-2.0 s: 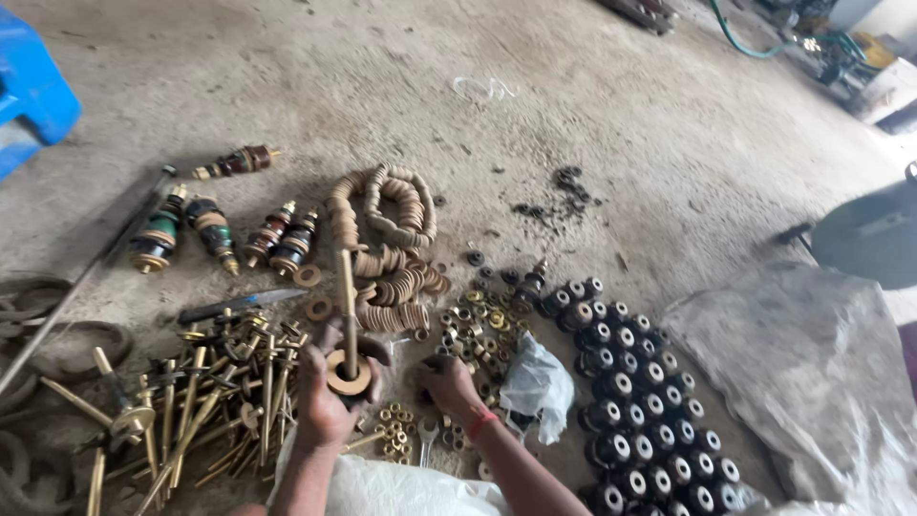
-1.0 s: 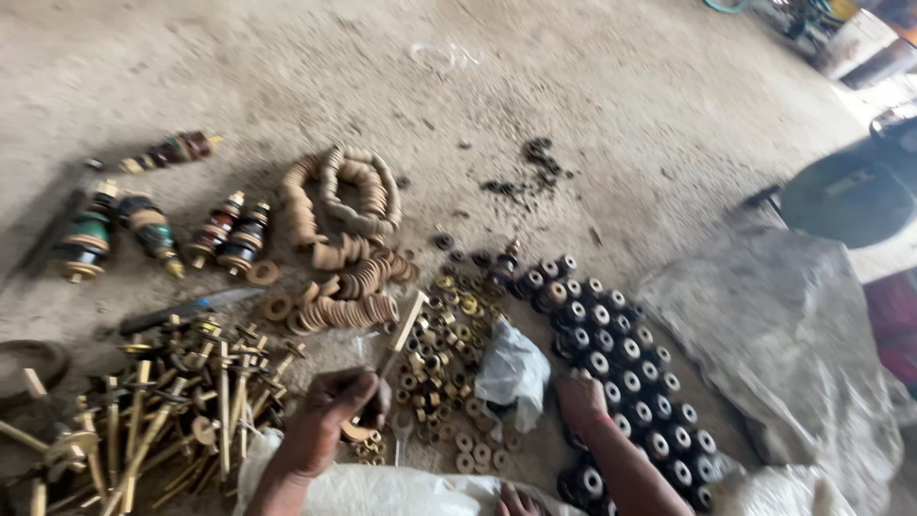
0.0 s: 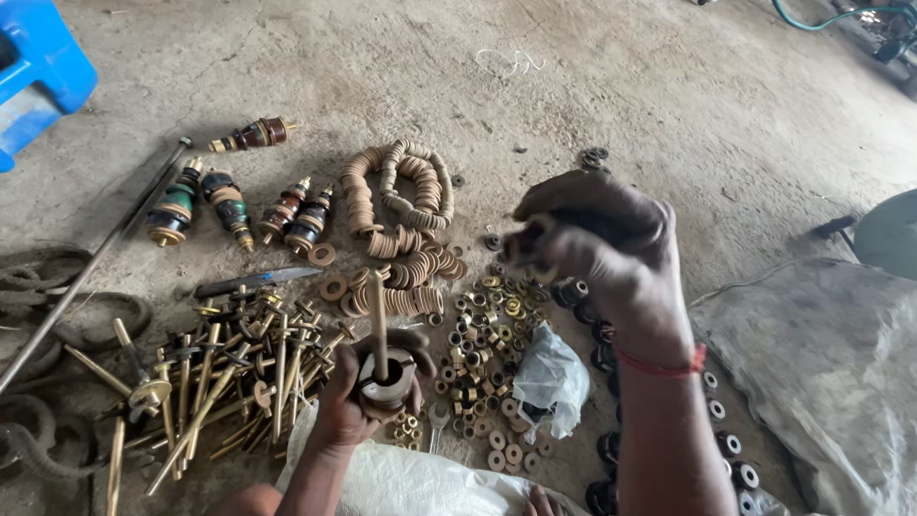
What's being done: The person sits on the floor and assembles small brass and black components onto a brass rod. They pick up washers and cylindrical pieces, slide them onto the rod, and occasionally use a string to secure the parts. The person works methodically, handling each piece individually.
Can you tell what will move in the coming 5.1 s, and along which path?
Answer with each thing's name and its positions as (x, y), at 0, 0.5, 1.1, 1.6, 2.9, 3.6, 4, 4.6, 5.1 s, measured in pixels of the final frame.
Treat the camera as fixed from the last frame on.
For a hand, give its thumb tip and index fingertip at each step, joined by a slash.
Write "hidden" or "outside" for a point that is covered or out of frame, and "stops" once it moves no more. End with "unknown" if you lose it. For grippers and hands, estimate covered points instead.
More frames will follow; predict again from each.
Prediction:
brass rod: (378, 324) (367, 299) (442, 311) (477, 351) (458, 320) (481, 363) (488, 377) (519, 390) (483, 343)
brown ceramic insulator: (385, 380) (369, 354) (406, 373) (424, 402) (426, 398) hidden hidden hidden hidden
black ceramic insulator: (530, 244) (512, 287) (499, 320) (539, 303) (435, 358) (433, 392) (437, 394) (467, 406) (430, 372)
large tan washer: hidden hidden (480, 265) (437, 386) (431, 380) (426, 424) hidden hidden hidden
small tan washer: hidden hidden hidden hidden hidden (519, 322) (534, 350) (504, 400) (466, 353)
left hand: (346, 350)/(417, 341) (352, 322)/(383, 344) (412, 335)/(417, 372) (413, 347)/(455, 357) (442, 353)/(449, 331) (452, 391)/(460, 388) (457, 406)/(463, 402) (486, 430)/(486, 386) (455, 390)/(455, 351)
right hand: (545, 266)/(530, 236) (438, 316)/(438, 313) (489, 285)/(486, 264) (558, 249)/(562, 208) (499, 354)/(491, 341) (532, 343)/(528, 304) (544, 369)/(530, 334) (525, 394)/(514, 364) (479, 357)/(467, 325)

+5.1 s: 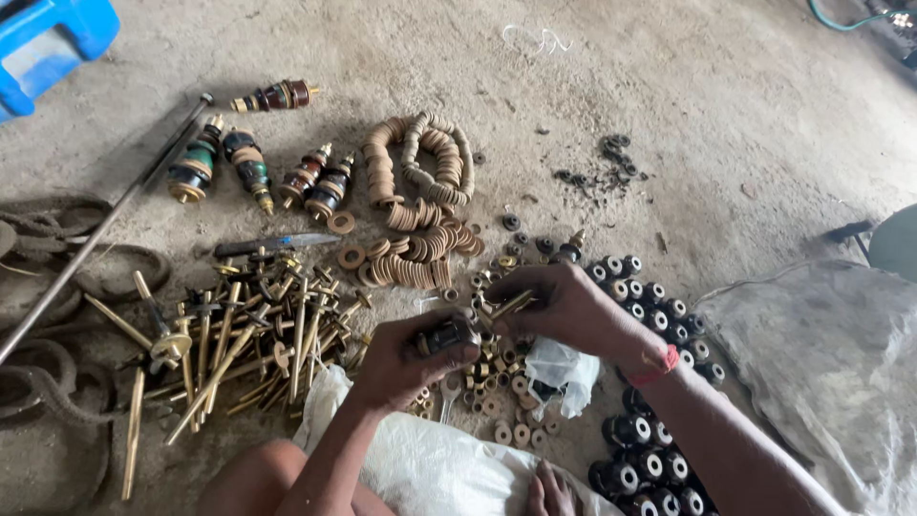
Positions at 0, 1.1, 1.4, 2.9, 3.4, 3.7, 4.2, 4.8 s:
brass rod: (499, 311) (425, 269) (477, 303) (439, 260) (429, 254) (425, 253) (443, 267) (484, 293)
brown ceramic insulator: hidden (397, 350) hidden (413, 353) (406, 348) (403, 347) (408, 356) (421, 376)
black ceramic insulator: (444, 337) (403, 309) (430, 327) (423, 314) (417, 309) (414, 307) (422, 321) (444, 345)
large tan washer: hidden (399, 343) (409, 336) (416, 337) (410, 332) (407, 331) (413, 342) (431, 365)
small tan washer: (481, 320) (417, 285) (465, 311) (436, 272) (426, 267) (422, 265) (438, 282) (472, 307)
thin brass washer: hidden hidden hidden (437, 269) (427, 263) (423, 262) (439, 278) (475, 304)
left hand: (470, 355)/(468, 318) (401, 316)/(411, 296) (447, 331)/(446, 318) (417, 297)/(427, 301) (410, 293)/(421, 296) (406, 294)/(417, 295) (417, 301)/(428, 303) (446, 324)/(457, 333)
right hand: (495, 324)/(483, 292) (535, 303)/(541, 295) (522, 287)/(526, 286) (508, 333)/(510, 317) (519, 334)/(519, 326) (501, 365)/(503, 351) (498, 303)/(510, 300) (537, 250)/(508, 248)

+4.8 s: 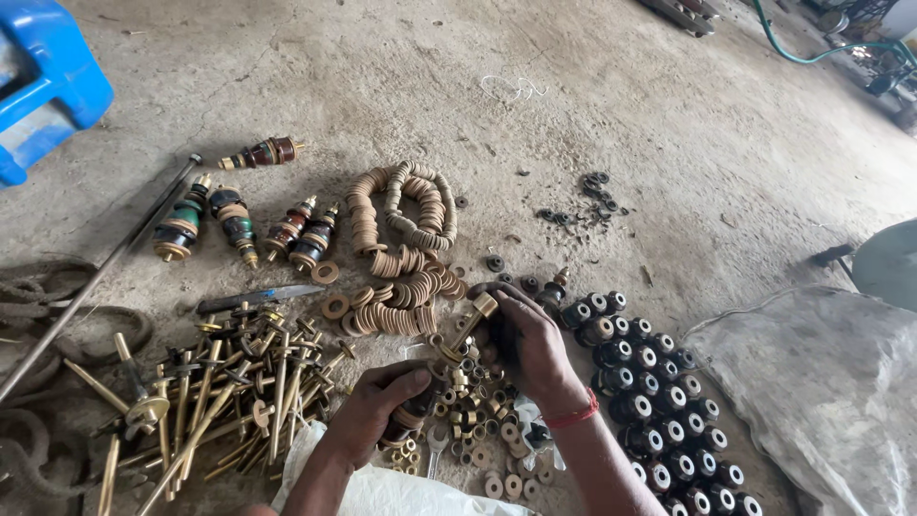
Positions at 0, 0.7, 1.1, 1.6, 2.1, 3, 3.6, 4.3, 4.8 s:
brass rod: (460, 338) (441, 333) (447, 340) (472, 352) (480, 358) (501, 398) (537, 448) (543, 439) (497, 369)
black ceramic insulator: (421, 394) (413, 382) (420, 385) (431, 402) (434, 407) (438, 415) (477, 458) (487, 453) (448, 399)
large tan washer: (408, 416) (398, 409) (407, 412) (415, 427) (420, 431) hidden hidden hidden hidden
small tan washer: (449, 353) (434, 344) (440, 348) (462, 366) (467, 371) (486, 407) (523, 452) hidden hidden
thin brass washer: (451, 350) (437, 340) (443, 345) (465, 363) (470, 368) (490, 406) (529, 452) hidden hidden
brass cap sleeve: (484, 304) hidden hidden hidden hidden hidden hidden hidden (538, 337)
small black rubber ring: hidden hidden hidden hidden (507, 326) (538, 377) (574, 437) hidden hidden
left hand: (421, 373)/(436, 380) (407, 373)/(423, 371) (418, 373)/(429, 375) (431, 389)/(445, 386) (439, 394)/(451, 394) (457, 439)/(457, 414) (503, 494)/(497, 445) (511, 478)/(502, 436) (465, 407)/(465, 387)
right hand: (506, 295)/(477, 294) (528, 397)/(528, 404) (543, 433)/(550, 430) (530, 346)/(519, 331) (519, 337)/(508, 317) (552, 389)/(541, 366) (580, 447)/(574, 434) (538, 436)/(546, 436) (551, 326)/(537, 314)

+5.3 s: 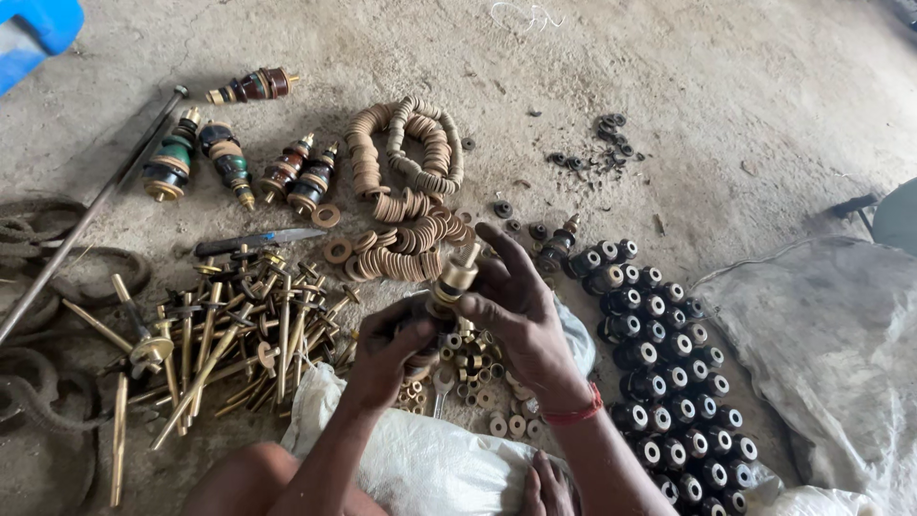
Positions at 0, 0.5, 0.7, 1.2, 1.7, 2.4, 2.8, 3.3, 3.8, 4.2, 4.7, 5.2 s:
brass rod: (451, 287) (407, 273) (420, 268) (441, 285) (444, 288) (451, 296) (452, 297) (459, 303) (240, 185) (195, 129) (216, 144) (216, 144)
brown ceramic insulator: hidden (382, 349) (386, 348) (399, 366) hidden hidden hidden hidden hidden hidden (224, 160) (224, 160)
black ceramic insulator: (426, 338) (396, 315) (404, 311) (421, 323) (418, 321) (419, 326) (418, 320) (418, 321) (236, 200) (194, 126) (210, 133) (210, 133)
large tan washer: hidden (384, 339) (389, 336) (405, 353) (406, 352) hidden hidden hidden hidden hidden (217, 146) (217, 146)
brass cap sleeve: (458, 274) (411, 250) (423, 246) (450, 269) (456, 272) (464, 281) (466, 284) (471, 290) (243, 167) (187, 102) (195, 110) (204, 117)
small brass nut: hidden hidden hidden (457, 252) (463, 263) (472, 270) (479, 271) (484, 279) (241, 149) hidden hidden hidden
brass rod: hidden hidden hidden hidden hidden hidden hidden hidden hidden hidden (356, 287) (379, 286)
left hand: (427, 327)/(440, 307) (372, 301)/(398, 295) (383, 295)/(407, 295) (411, 312)/(427, 319) (418, 316)/(430, 317) (422, 326)/(432, 316) (422, 328)/(431, 317) (427, 328)/(437, 313) (264, 208)/(240, 213) (182, 158)/(156, 145) (313, 297)/(339, 318) (389, 324)/(386, 320)
right hand: (480, 297)/(494, 236) (415, 360)/(419, 353) (434, 310)/(429, 309) (461, 250)/(461, 230) (469, 251)/(472, 243) (483, 254)/(489, 252) (495, 255)/(489, 231) (500, 251)/(494, 235) (468, 326)/(460, 323) (297, 312)/(287, 289) (355, 292)/(367, 281) (529, 361)/(526, 358)

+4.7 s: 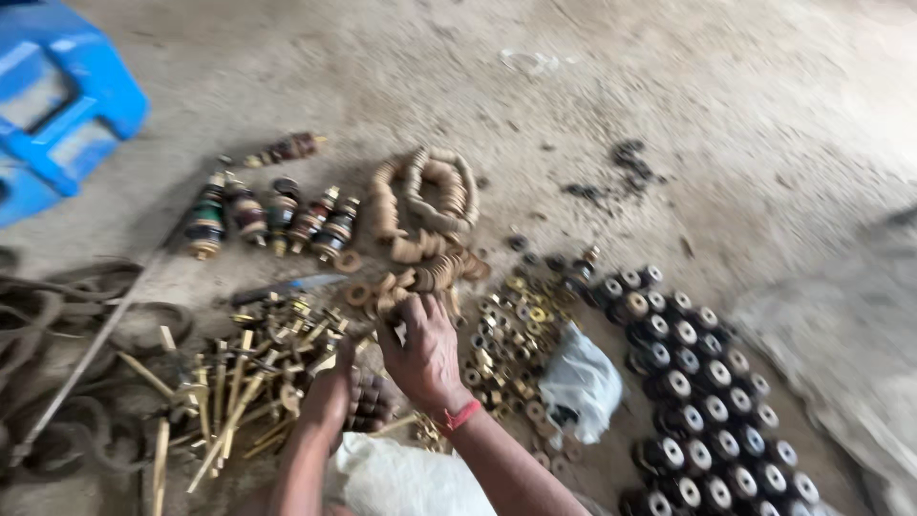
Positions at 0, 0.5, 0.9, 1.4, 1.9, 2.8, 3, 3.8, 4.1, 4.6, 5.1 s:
brass rod: (387, 327) (411, 325) (404, 309) (411, 319) (460, 326) (483, 327) (494, 349) (337, 321) (353, 298) (420, 298) (477, 351)
large tan washer: hidden hidden hidden hidden (448, 322) (451, 404) (454, 413) hidden hidden hidden hidden
brown ceramic insulator: hidden hidden hidden hidden hidden (655, 371) (578, 319) (395, 375) (382, 356) (406, 356) (424, 393)
black ceramic insulator: hidden hidden hidden hidden hidden hidden (612, 323) (518, 299) (509, 306) (498, 315) (524, 373)
left hand: (353, 335)/(377, 355) (420, 361)/(418, 357) (399, 327)/(410, 346) (397, 326)/(410, 352) (423, 332)/(440, 355) (461, 354)/(467, 387) (472, 373)/(481, 399) (380, 368)/(401, 351) (373, 335)/(399, 334) (425, 338)/(428, 349) (409, 349)/(451, 339)
right hand: (386, 332)/(397, 321) (567, 400)/(564, 397) (531, 399)/(540, 398) (471, 309)/(473, 306) (455, 338)/(455, 281) (633, 399)/(647, 380) (576, 362)/(576, 302) (518, 279)/(513, 292) (477, 311)/(479, 304) (496, 294)/(492, 290) (500, 334)/(488, 257)

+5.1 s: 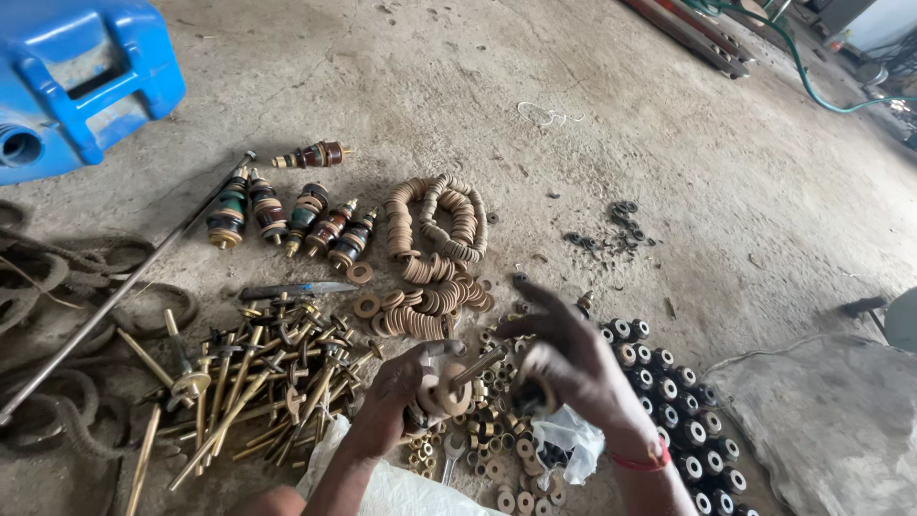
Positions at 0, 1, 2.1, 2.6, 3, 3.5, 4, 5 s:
brass rod: (474, 370) (466, 344) (488, 373) (530, 423) (510, 376) (470, 339) (480, 344) (501, 362)
black ceramic insulator: (533, 390) (443, 382) (446, 391) (477, 428) (469, 394) (435, 364) (446, 372) (467, 388)
large tan washer: (451, 388) hidden (425, 397) (455, 432) (450, 403) (414, 376) (427, 380) hidden
small tan washer: hidden hidden (522, 355) (508, 426) (498, 387) (455, 352) (467, 359) (486, 377)
thin brass washer: hidden hidden hidden hidden hidden hidden (512, 321) (491, 373)
left hand: (410, 362)/(448, 357) (435, 386)/(452, 358) (459, 397)/(463, 380) (494, 441)/(488, 420) (497, 410)/(478, 384) (454, 372)/(448, 364) (467, 377)/(464, 376) (477, 394)/(477, 383)
right hand: (514, 352)/(504, 278) (440, 373)/(458, 359) (535, 375)/(528, 339) (518, 426)/(507, 398) (522, 372)/(506, 348) (532, 360)/(543, 356) (528, 335)/(522, 325) (543, 441)/(551, 439)

